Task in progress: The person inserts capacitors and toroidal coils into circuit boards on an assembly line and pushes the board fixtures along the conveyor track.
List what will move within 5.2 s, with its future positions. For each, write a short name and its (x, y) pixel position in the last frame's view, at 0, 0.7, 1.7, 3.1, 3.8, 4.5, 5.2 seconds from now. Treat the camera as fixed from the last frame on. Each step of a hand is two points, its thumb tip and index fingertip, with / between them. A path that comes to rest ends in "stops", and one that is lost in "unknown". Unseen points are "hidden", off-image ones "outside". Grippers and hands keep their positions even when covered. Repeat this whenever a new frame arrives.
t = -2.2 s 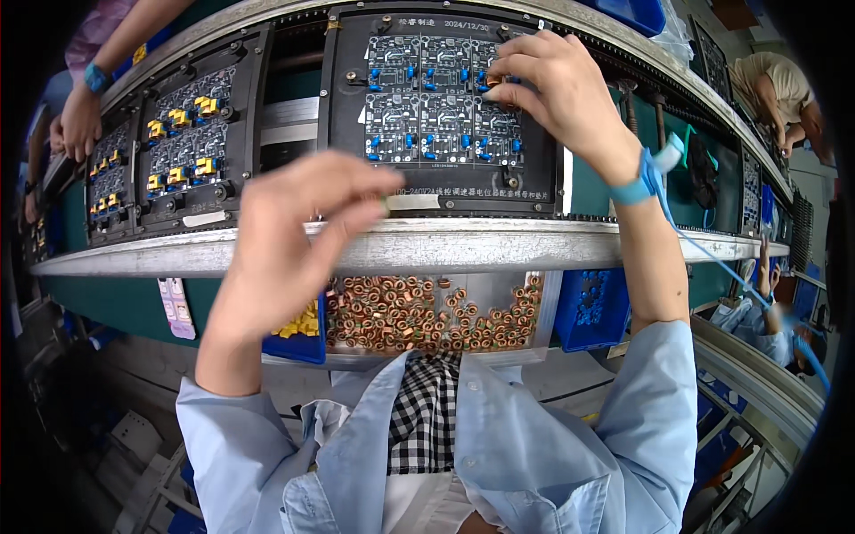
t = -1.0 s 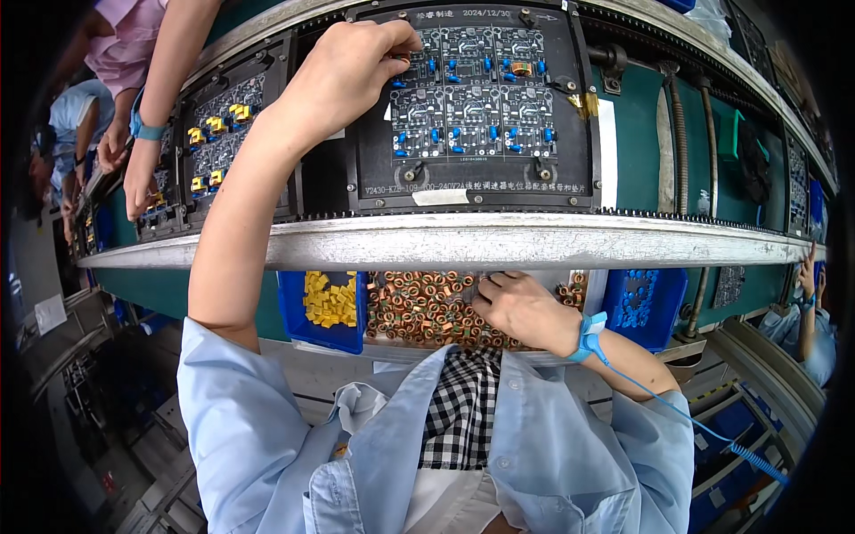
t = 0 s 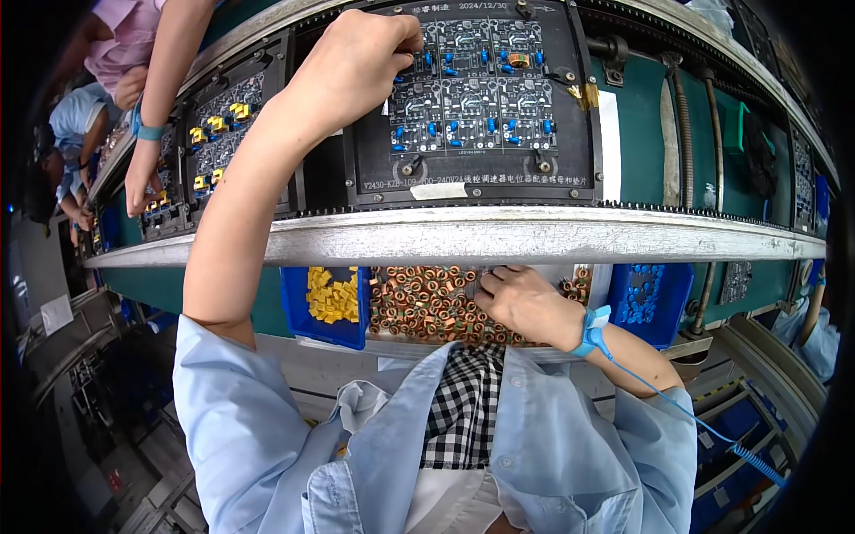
left hand: (396, 60)/(407, 50) (400, 63)/(407, 55) (407, 65)/(418, 52) (399, 64)/(410, 54) (453, 335)/(472, 319) (478, 295)/(486, 275) (468, 285)/(472, 268)
right hand: (495, 301)/(484, 290) (488, 298)/(487, 293) (490, 298)/(485, 290) (489, 304)/(483, 297) (496, 56)/(486, 42) (476, 36)/(466, 29) (479, 48)/(470, 40)

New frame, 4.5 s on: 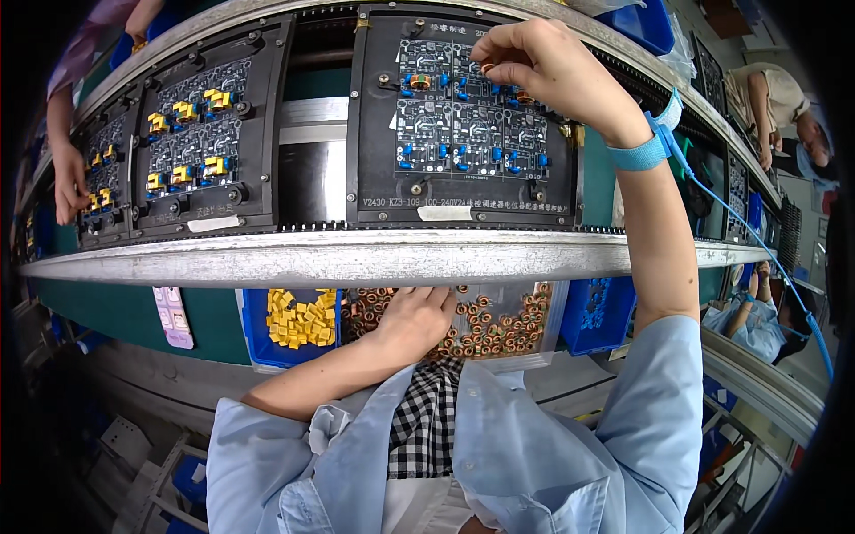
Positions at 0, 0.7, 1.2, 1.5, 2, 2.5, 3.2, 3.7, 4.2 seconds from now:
copper toroidal coil: (488, 68) (484, 79) (478, 80) hidden hidden hidden hidden hidden (492, 98)
left hand: (444, 312)/(451, 293) (432, 303)/(436, 286) (430, 302)/(435, 285) (430, 300)/(437, 283) (430, 300)/(437, 281) (427, 302)/(431, 288) (432, 302)/(432, 292) (432, 303)/(435, 289) (415, 288)/(438, 268)
right hand: (486, 65)/(476, 56) (487, 77)/(478, 67) (486, 74)/(475, 67) (485, 75)/(474, 68) (480, 74)/(471, 66) (484, 77)/(477, 68) (484, 86)/(482, 79) (476, 90)/(477, 79) (467, 320)/(462, 310)

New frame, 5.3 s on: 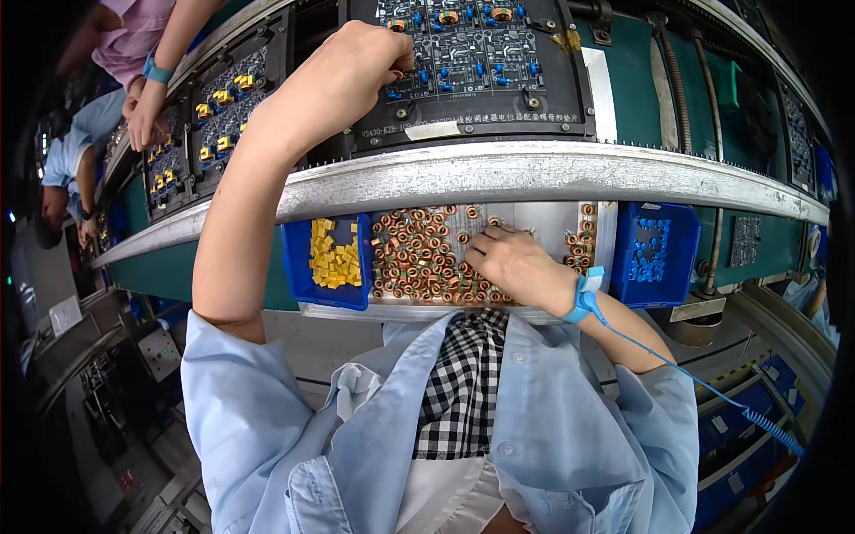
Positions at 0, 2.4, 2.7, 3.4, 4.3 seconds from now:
left hand: (389, 76)/(398, 67) (397, 72)/(410, 63) (396, 69)/(408, 64) (403, 77)/(415, 72) (402, 81)/(412, 73)

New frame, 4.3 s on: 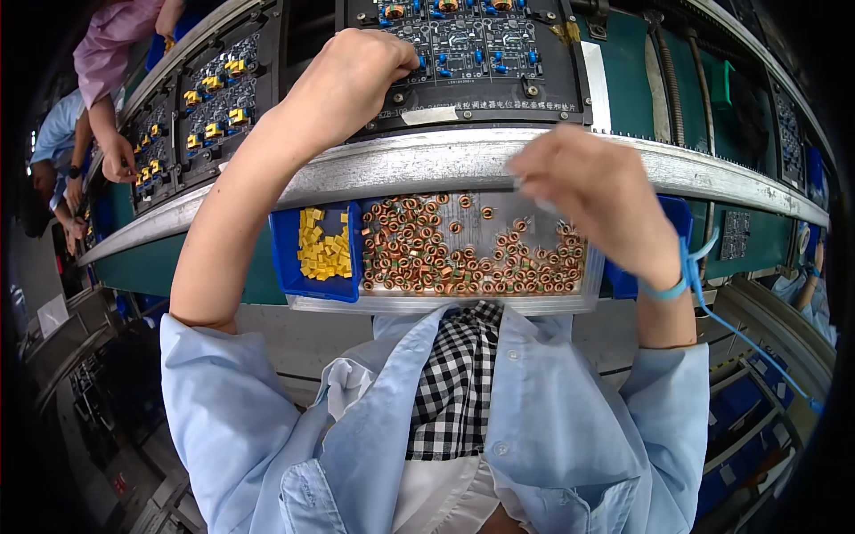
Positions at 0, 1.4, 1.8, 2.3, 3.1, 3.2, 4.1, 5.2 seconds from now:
left hand: (399, 67)/(410, 58) (445, 223)/(443, 213) (444, 225)/(443, 213) (440, 225)/(441, 212) (440, 221)/(437, 214) (439, 221)/(437, 215) (431, 228)/(435, 209) (433, 232)/(442, 207)
right hand: (529, 195)/(519, 178) (520, 56)/(516, 52) stops

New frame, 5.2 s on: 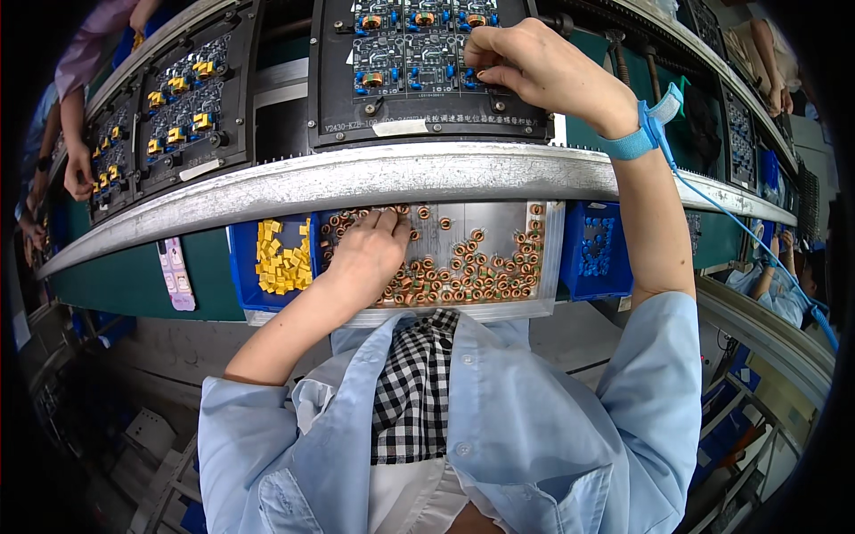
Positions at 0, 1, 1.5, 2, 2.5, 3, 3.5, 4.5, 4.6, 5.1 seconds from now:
copper toroidal coil: hidden hidden (406, 99) (401, 56) hidden hidden hidden hidden hidden hidden
left hand: (391, 243)/(400, 218) (410, 262)/(422, 239) (395, 107)/(411, 89) (395, 63)/(403, 53) (406, 64)/(416, 53) (407, 67)/(424, 57) (394, 63)/(406, 55) (411, 64)/(424, 58) (410, 65)/(423, 57) (403, 66)/(417, 62)
right hand: (485, 74)/(480, 64) (484, 68)/(475, 58) (486, 74)/(490, 73) (505, 63)/(504, 48) (541, 88)/(539, 78) (544, 87)/(548, 81) stops

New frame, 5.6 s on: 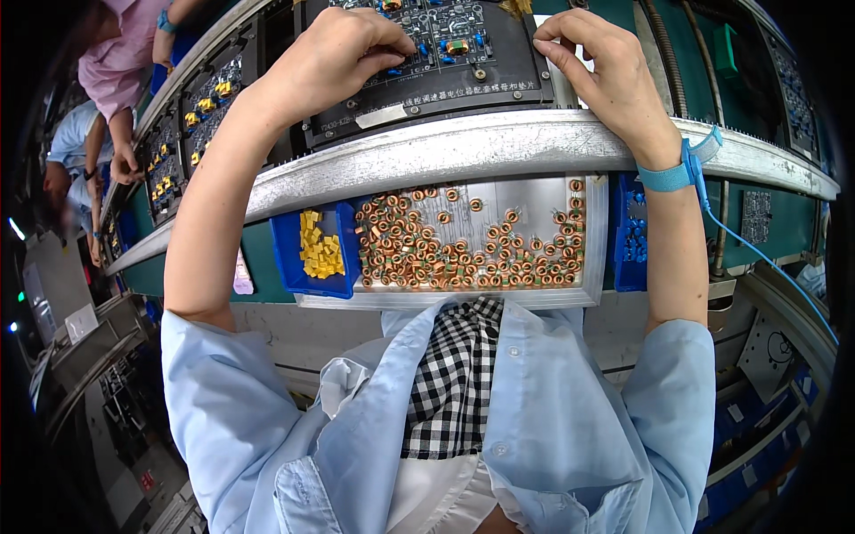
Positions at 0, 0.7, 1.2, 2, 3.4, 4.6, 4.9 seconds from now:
yellow box capacitor: hidden hidden hidden hidden (398, 219) (557, 92) (529, 59)
left hand: (402, 58)/(420, 49) (398, 60)/(414, 49) (401, 59)/(414, 52) (319, 252)/(317, 240) (342, 225)/(343, 216) (337, 230)/(336, 218) (332, 236)/(331, 227)
right hand: (548, 47)/(551, 41) (546, 49)/(544, 42) (541, 48)/(539, 42) (328, 262)/(327, 255) (403, 229)/(378, 223) (561, 109)/(548, 85) (542, 73)/(527, 53)

